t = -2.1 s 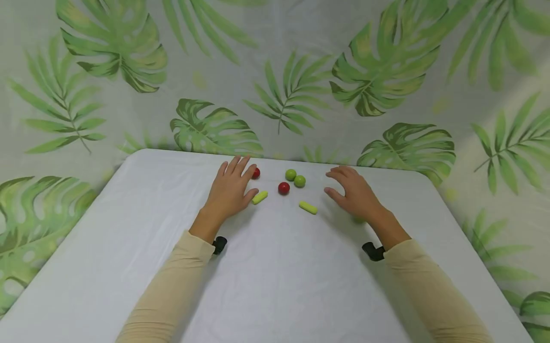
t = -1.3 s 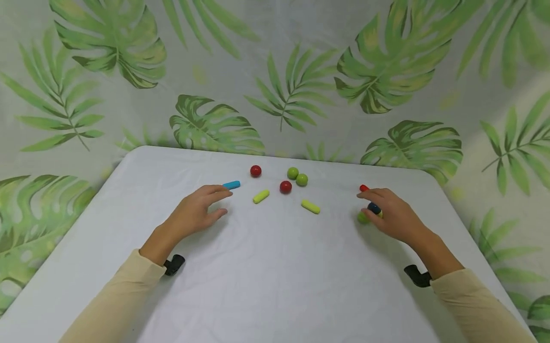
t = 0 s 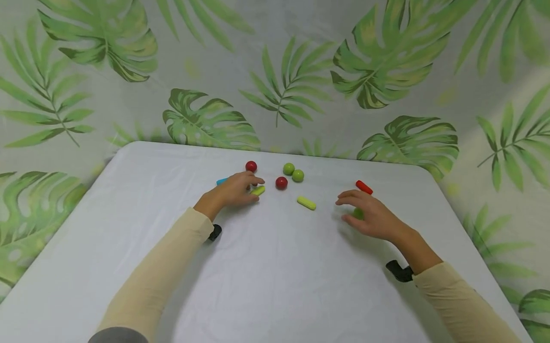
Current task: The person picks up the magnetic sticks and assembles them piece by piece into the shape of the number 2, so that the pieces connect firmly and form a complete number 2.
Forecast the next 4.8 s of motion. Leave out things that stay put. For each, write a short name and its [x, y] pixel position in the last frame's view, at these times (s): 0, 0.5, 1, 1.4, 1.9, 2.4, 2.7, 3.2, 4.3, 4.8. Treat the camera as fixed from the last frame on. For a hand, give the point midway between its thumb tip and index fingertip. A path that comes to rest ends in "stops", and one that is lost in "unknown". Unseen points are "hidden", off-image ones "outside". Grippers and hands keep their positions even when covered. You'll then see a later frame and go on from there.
yellow-green magnetic stick: [258, 191] [258, 192] [258, 192] [261, 196] [271, 206] [278, 213] [282, 216] stops
left hand: [265, 191] [264, 191] [263, 191] [267, 195] [277, 205] [283, 213] [285, 215] stops
right hand: [343, 211] [339, 210] [340, 208] [342, 209] [339, 207] [348, 202] [362, 192] [366, 203] [357, 215] [353, 218]

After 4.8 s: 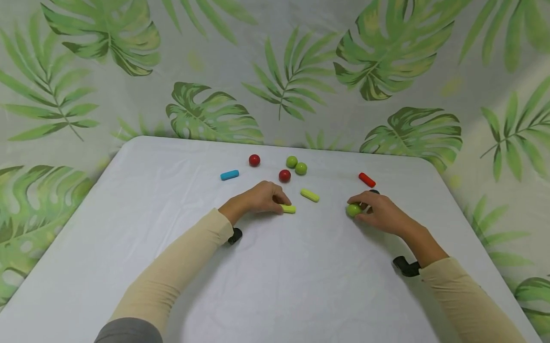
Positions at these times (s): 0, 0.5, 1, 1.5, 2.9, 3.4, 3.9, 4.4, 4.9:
green magnetic ball: [353, 211] [337, 215] [315, 213] stops
left hand: [290, 208] [290, 208] [290, 207] [290, 207] [299, 208] [299, 207] [276, 203] [239, 189] [238, 174]
right hand: [356, 210] [339, 215] [317, 213] [313, 213] stops

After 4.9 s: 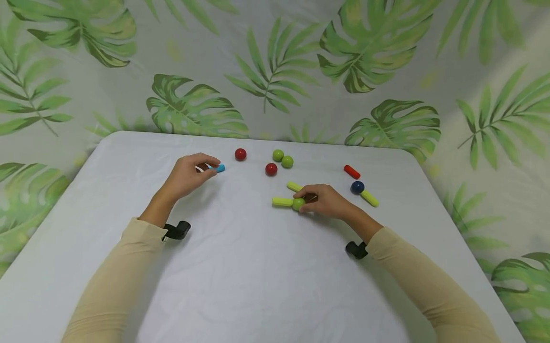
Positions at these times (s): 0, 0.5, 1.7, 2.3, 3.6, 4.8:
red magnetic ball: [271, 170] [271, 170] [271, 170] [271, 169] [250, 170] [228, 190]
left hand: [223, 168] [238, 164] [269, 167] [275, 167] [256, 170] [234, 190]

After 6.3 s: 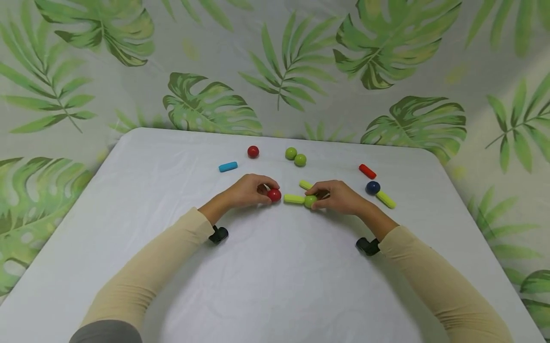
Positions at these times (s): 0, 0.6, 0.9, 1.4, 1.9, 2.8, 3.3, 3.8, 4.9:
right hand: [312, 201] [311, 202] [311, 202] [311, 201] [311, 201] [311, 200] [313, 198] [351, 172] [312, 181]

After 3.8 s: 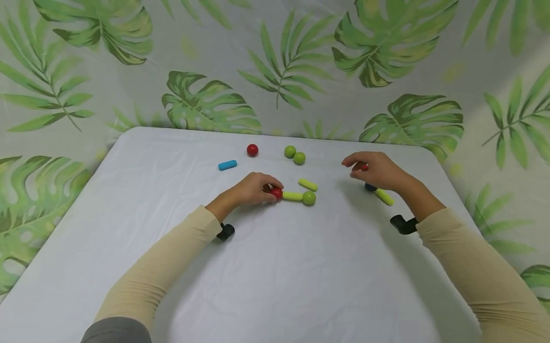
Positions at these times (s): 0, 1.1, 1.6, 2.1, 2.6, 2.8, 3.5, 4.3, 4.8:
yellow-green magnetic stick: [308, 185] [308, 185] [310, 185] [326, 186] [339, 200] [336, 205] [327, 212] [316, 213] [316, 213]
right hand: [350, 170] [311, 179] [310, 184] [326, 183] [339, 198] [337, 202] [328, 209] [317, 209] [317, 209]

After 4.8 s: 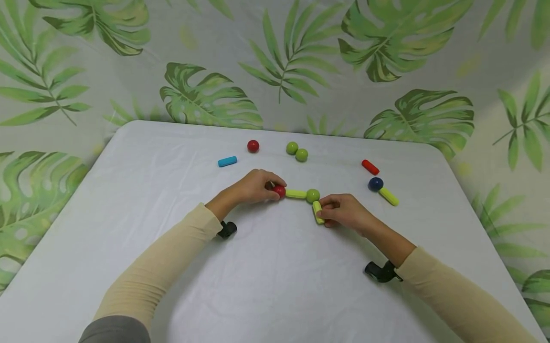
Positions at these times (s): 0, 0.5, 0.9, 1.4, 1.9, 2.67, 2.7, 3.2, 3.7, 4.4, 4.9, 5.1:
right hand: [320, 209] [320, 207] [319, 207] [324, 206] [322, 207] [318, 210] [318, 210] [316, 209] [316, 208] [379, 181] [375, 183] [374, 183]

